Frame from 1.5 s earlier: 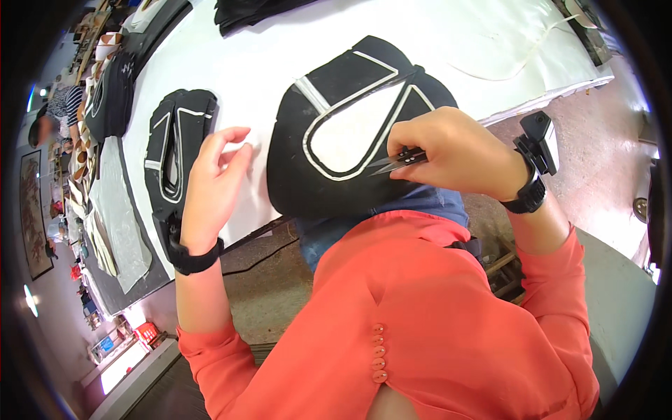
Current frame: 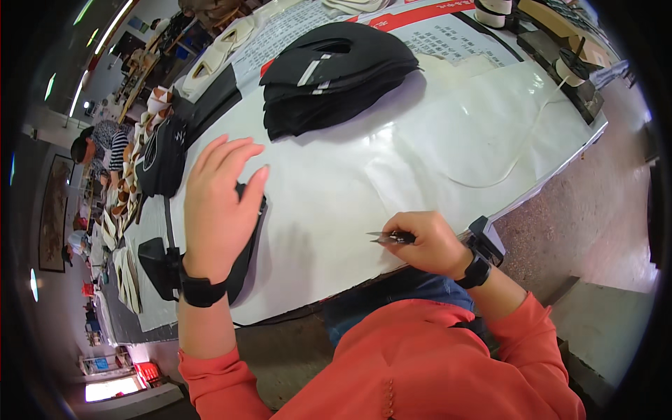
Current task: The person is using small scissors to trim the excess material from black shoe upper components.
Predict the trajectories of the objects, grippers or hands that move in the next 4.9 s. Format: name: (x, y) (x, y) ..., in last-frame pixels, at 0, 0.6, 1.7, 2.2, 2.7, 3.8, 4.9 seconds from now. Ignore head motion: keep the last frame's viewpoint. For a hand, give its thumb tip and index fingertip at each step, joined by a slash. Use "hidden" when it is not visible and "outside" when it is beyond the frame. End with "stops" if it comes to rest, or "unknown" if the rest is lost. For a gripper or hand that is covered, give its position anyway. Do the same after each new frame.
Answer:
small black thread scissors: (391, 238) (380, 244) (496, 164) (468, 172) (277, 218) (337, 201) (330, 198)
black U-shaped shoe upper: (338, 55) (358, 49) (365, 221) (363, 231) (392, 258) (387, 245) (383, 249)
thin white tape strip: (511, 168) (511, 168) (511, 168) (530, 129) (272, 244) (341, 245) (345, 234)
left hand: (258, 172)/(254, 150) (346, 74)/(336, 63) (341, 284)/(350, 268) (340, 295)/(339, 263) (377, 291)/(376, 265) (346, 285)/(336, 264) (343, 257)/(346, 246)
right hand: (385, 243)/(387, 234) (383, 248)/(381, 239) (481, 167)/(494, 170) (477, 172)/(477, 164) (298, 230)/(311, 219) (348, 223)/(358, 216) (349, 214)/(351, 202)

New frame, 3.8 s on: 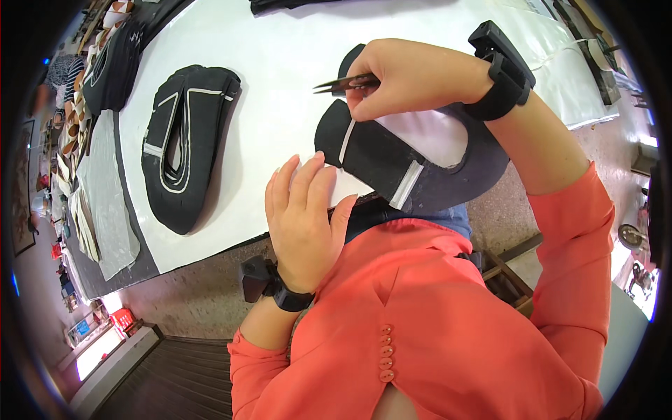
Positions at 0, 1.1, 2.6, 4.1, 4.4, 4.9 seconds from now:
small black thread scissors: (348, 84) (332, 83) (391, 193) (429, 117) (428, 117) (436, 113)
black U-shaped shoe upper: (415, 147) (413, 151) (424, 132) (395, 127) (397, 127) (398, 121)
thin white tape strip: (346, 142) (357, 130) (530, 142) (557, 112) (563, 112) (566, 113)
left hand: (343, 197)/(333, 169) (343, 160)/(351, 144) (335, 154)/(358, 121) (380, 190)/(389, 161) (405, 189)/(416, 163) (408, 182)/(420, 162)
right hand: (361, 112)/(371, 107) (356, 105)/(357, 91) (404, 205)/(400, 153) (431, 139)/(441, 140) (430, 136)/(442, 137) (441, 132)/(450, 130)

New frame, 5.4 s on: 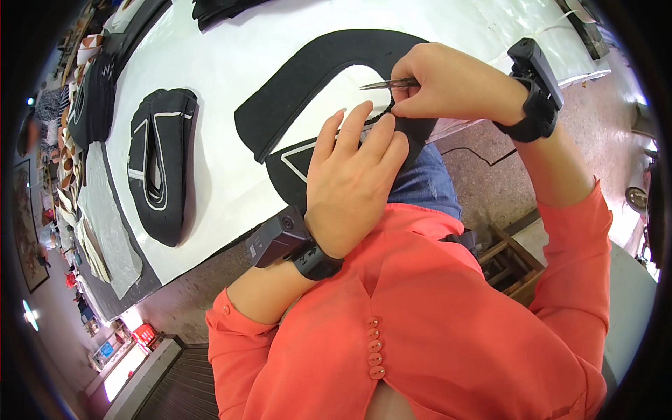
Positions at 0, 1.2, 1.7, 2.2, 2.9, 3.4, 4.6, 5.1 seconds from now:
small black thread scissors: (392, 84) (395, 72) (389, 93) (385, 91) (392, 74) (382, 68) (387, 95) (381, 89)
black U-shaped shoe upper: (341, 107) (353, 99) (353, 105) (352, 107) (351, 106) (350, 105) (349, 97) (349, 97)
thin white tape strip: (509, 52) (510, 53) (503, 61) (497, 64) (502, 53) (394, 100) (499, 56) (491, 51)
left hand: (386, 156)/(392, 140) (385, 154)/(397, 135) (363, 168)/(373, 159) (363, 162)/(380, 149) (371, 151)/(390, 141) (377, 148)/(393, 135) (366, 171)/(372, 159) (375, 158)/(389, 144)
right hand: (406, 106)/(419, 97) (406, 100)/(417, 88) (406, 116)/(415, 107) (399, 112)/(410, 105) (405, 101)/(414, 91) (404, 95)/(414, 83) (398, 116)/(411, 107) (400, 113)/(411, 101)

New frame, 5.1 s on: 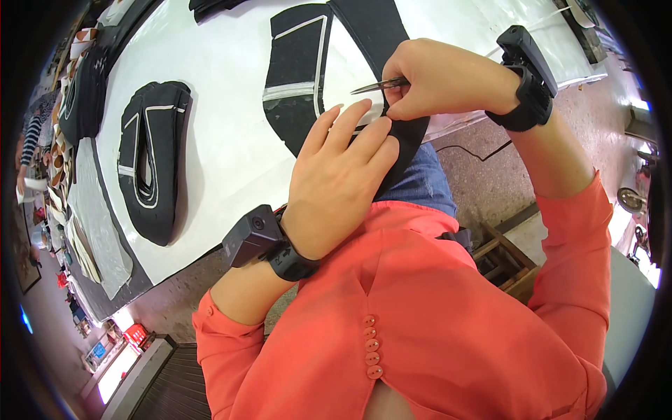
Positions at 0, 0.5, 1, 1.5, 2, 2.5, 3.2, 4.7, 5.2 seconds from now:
small black thread scissors: (381, 85) (379, 66) (385, 72) (393, 76) (380, 66) (388, 69) (382, 62) (404, 58) (400, 50)
black U-shaped shoe upper: (349, 92) (350, 93) (348, 92) (350, 100) (350, 100) (346, 105) (346, 106) (339, 115) (342, 115)
thin white tape strip: (494, 51) (392, 107) (386, 113) (389, 115) (384, 114) (386, 114) (382, 107) (388, 101) (389, 99)
left hand: (374, 155)/(388, 141) (384, 156)/(393, 135) (374, 158)/(387, 144) (367, 164)/(380, 150) (367, 165)/(382, 150) (367, 166)/(379, 154) (371, 158)/(387, 144) (364, 156)/(381, 144) (371, 149)/(384, 137)
right hand: (400, 110)/(411, 98) (398, 94)/(405, 81) (396, 96)/(408, 86) (407, 103)/(417, 97) (393, 96)/(405, 86) (403, 94)/(415, 81) (391, 91)/(404, 81) (409, 85)/(420, 76) (403, 81)/(419, 74)

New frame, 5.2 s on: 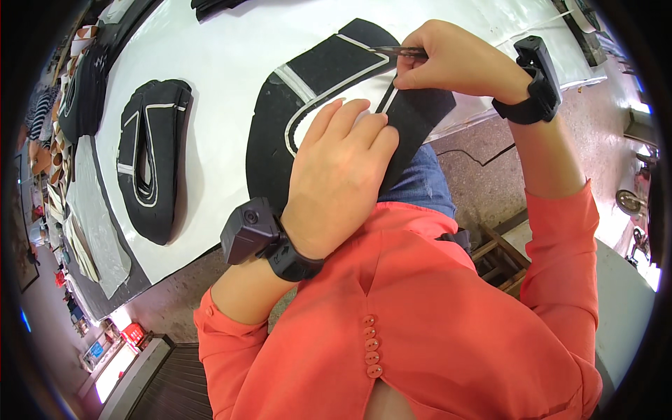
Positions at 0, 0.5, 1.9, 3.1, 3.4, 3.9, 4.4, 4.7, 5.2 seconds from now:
small black thread scissors: (400, 51) (420, 39) (472, 100) (439, 95) (443, 72) (382, 151) (325, 149) (347, 139) (378, 129)
black U-shaped shoe upper: (341, 115) (343, 112) (335, 105) (333, 109) (331, 107) (330, 119) (193, 124) (137, 169) (95, 149)
thin white tape strip: (390, 100) (402, 81) (505, 56) (501, 39) stops
left hand: (370, 149)/(384, 138) (379, 125)/(397, 112) (394, 113)/(409, 82) (390, 109)/(403, 78) (395, 120)/(413, 88) (200, 156)/(208, 132) (156, 185)/(157, 167) (125, 228)/(116, 218) (113, 150)/(103, 132)
right hand: (403, 82)/(418, 75) (417, 70)/(427, 65) (456, 106)/(463, 83) (433, 95)/(454, 96) (448, 76)/(462, 82) (389, 167)/(389, 144) (322, 164)/(321, 145) (343, 147)/(339, 135) (368, 139)/(364, 127)

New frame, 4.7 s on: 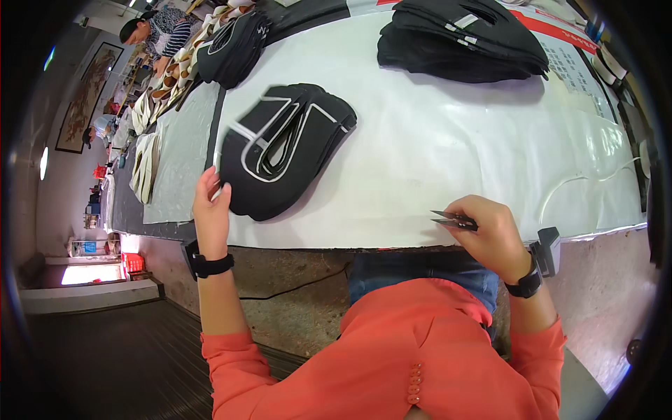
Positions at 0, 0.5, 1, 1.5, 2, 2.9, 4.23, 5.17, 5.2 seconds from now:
small black thread scissors: (456, 220) (478, 223) (468, 225) (462, 226) (467, 221) (561, 175) (431, 134) (422, 136) (422, 136)
black U-shaped shoe upper: (281, 147) (305, 116) stops
black U-shaped shoe upper: (467, 29) (467, 29) (487, 21) (477, 17) outside (440, 173) (460, 209) stops
thin white tape strip: (578, 180) (578, 180) (578, 180) (578, 180) (578, 180) (543, 190) (419, 171) (414, 181) (414, 181)
left hand: (227, 182)/(222, 168) (278, 120)/(277, 100) (469, 46)/(465, 35) (482, 25)/(478, 20) outside (403, 234)/(414, 218) (403, 228)/(397, 201) stops
right hand: (450, 225)/(452, 215) (468, 227)/(470, 217) (459, 228)/(461, 217) (458, 230)/(460, 217) (460, 228)/(461, 214) (558, 187)/(556, 176) (428, 164)/(435, 162) (419, 165)/(428, 163) (419, 164)/(428, 162)

